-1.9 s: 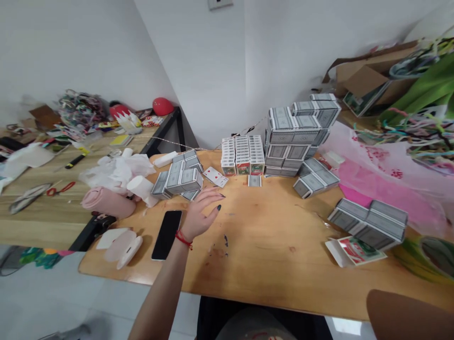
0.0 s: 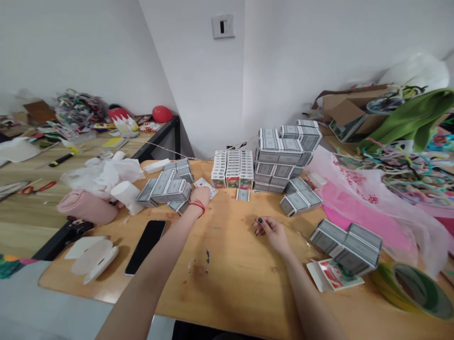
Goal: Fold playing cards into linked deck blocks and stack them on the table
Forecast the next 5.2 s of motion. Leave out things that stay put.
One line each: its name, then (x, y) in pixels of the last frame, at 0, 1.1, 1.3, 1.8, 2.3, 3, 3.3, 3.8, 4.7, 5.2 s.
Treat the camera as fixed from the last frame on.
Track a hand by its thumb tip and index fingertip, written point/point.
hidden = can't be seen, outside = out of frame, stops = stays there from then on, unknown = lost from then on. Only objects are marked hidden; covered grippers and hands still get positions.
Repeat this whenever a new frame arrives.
two of hearts playing card: (206, 188) (232, 219) (232, 219) (232, 219) (232, 219) (232, 219) (232, 219) (232, 219) (235, 222) (240, 215)
red ace playing card: hidden (203, 186) (205, 186) (204, 187) (234, 214) (236, 221) (236, 221) (236, 221) (242, 217) (247, 212)
black and yellow face card: hidden hidden hidden hidden (201, 189) (202, 186) (203, 187) (206, 189) (219, 199) (219, 202)
left hand: (205, 193)/(206, 194) (212, 198)/(213, 189) (211, 192)/(208, 185) (206, 195)/(208, 194) (234, 230)/(240, 222) (211, 195)/(210, 191) (210, 195)/(211, 193) (211, 197)/(212, 191) (230, 210)/(233, 208) (237, 211)/(237, 214)
right hand: (261, 221)/(256, 223) (260, 221)/(258, 221) (260, 220)/(258, 219) (260, 220)/(261, 223) (264, 217)/(264, 220) (266, 215)/(273, 227) (263, 216)/(270, 223) (248, 208)/(246, 206) (239, 221)/(244, 213) (250, 209)/(250, 208)

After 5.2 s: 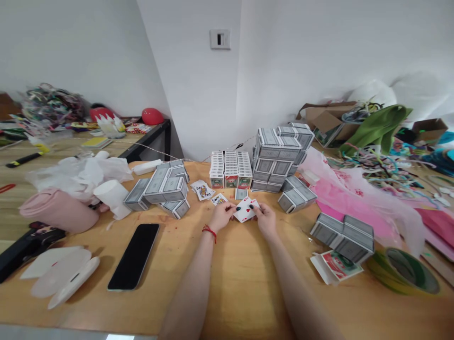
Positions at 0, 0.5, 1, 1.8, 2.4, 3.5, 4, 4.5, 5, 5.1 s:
two of hearts playing card: (243, 212) (240, 202) (242, 204) stops
red ace playing card: (249, 209) (262, 199) (251, 205) stops
left hand: (238, 209)/(238, 213) (235, 205)/(233, 208) (239, 208)/(236, 207) (235, 205)/(235, 204) (236, 205)/(234, 203) (236, 206)/(235, 206) (237, 206)/(235, 206) (234, 208)/(237, 206) (242, 208)/(242, 206) (243, 207)/(241, 207)
right hand: (252, 205)/(251, 206) (268, 200)/(268, 202) (250, 206)/(248, 204) stops

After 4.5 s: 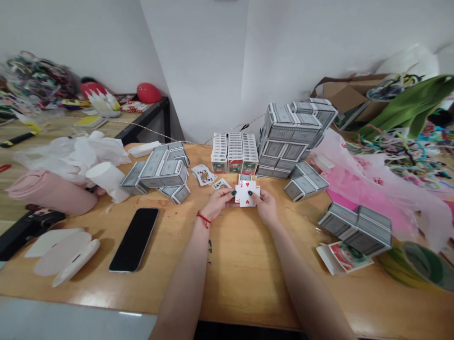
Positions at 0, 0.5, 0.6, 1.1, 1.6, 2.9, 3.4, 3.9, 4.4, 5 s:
left hand: (236, 195)/(239, 193) (245, 195)/(245, 193) (246, 195)/(244, 194) (240, 192)/(239, 195) (243, 193)/(245, 190) (243, 193)/(243, 197) (242, 194)/(240, 198) (245, 196)/(240, 199) (243, 194)/(237, 201) (237, 187)/(236, 200)

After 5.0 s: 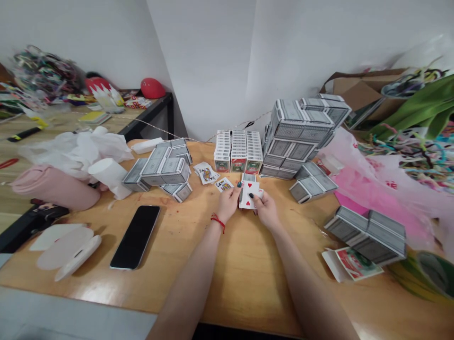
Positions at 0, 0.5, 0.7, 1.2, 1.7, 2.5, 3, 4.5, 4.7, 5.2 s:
two of hearts playing card: (249, 195) (251, 192) (252, 192) (254, 190) (251, 198) (248, 203) stops
red ace playing card: (258, 195) (260, 194) (260, 195) (263, 194) (256, 205) (251, 210) stops
left hand: (240, 187)/(239, 200) (245, 193)/(241, 200) (245, 191)/(242, 199) (248, 191)/(246, 196) (245, 194)/(245, 201) (242, 196)/(245, 197) (243, 195)/(246, 195) (246, 200)/(250, 199) stops
right hand: (252, 195)/(253, 199) (253, 193)/(254, 198) (252, 193)/(254, 200) (256, 191)/(256, 200) (257, 193)/(257, 185) (254, 196)/(252, 197) stops

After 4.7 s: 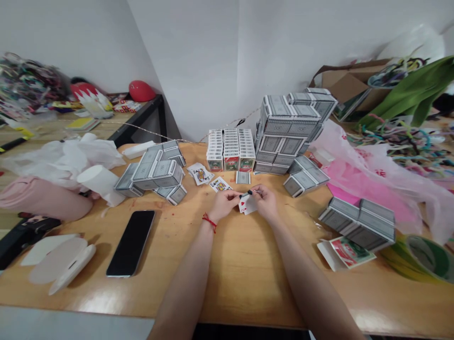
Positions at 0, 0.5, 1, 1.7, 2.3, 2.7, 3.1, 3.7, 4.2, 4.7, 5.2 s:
two of hearts playing card: (246, 202) (245, 202) (246, 201) (245, 202) (243, 203) (242, 201) (243, 201) (241, 199) (245, 198) (249, 193) (246, 192)
red ace playing card: (250, 209) (249, 209) (250, 207) (243, 208) (238, 208) (238, 207) (246, 206) (244, 203) (246, 200) (250, 195) (246, 193)
left hand: (240, 200)/(245, 197) (242, 197)/(244, 197) (239, 199)/(244, 197) (237, 192)/(238, 194) (234, 191)/(235, 194) (234, 190)/(235, 194) (239, 193)/(238, 193) (231, 190)/(232, 190) (241, 194)/(242, 196) (245, 198)/(250, 194) (241, 194)/(244, 191)
right hand: (252, 192)/(251, 193) (250, 193)/(249, 194) (253, 191)/(251, 193) (247, 195)/(245, 196) (249, 201)/(240, 198) (249, 198)/(243, 196) (248, 195)/(244, 196) (247, 196)/(244, 196) (251, 192)/(245, 191) (256, 189)/(253, 187) (251, 192)/(247, 190)

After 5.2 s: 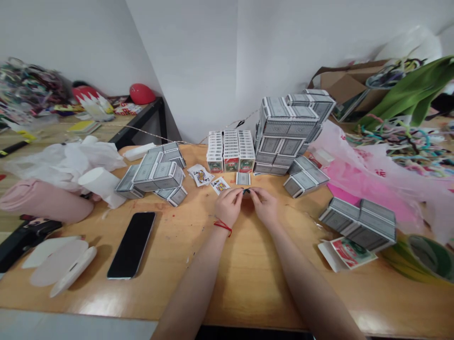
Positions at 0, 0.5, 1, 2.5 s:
red ace playing card: (246, 194) (244, 194) (243, 195) (234, 198)
left hand: (241, 194)/(244, 191) (241, 193)/(238, 197) (230, 197)/(239, 189) (233, 186)/(235, 186)

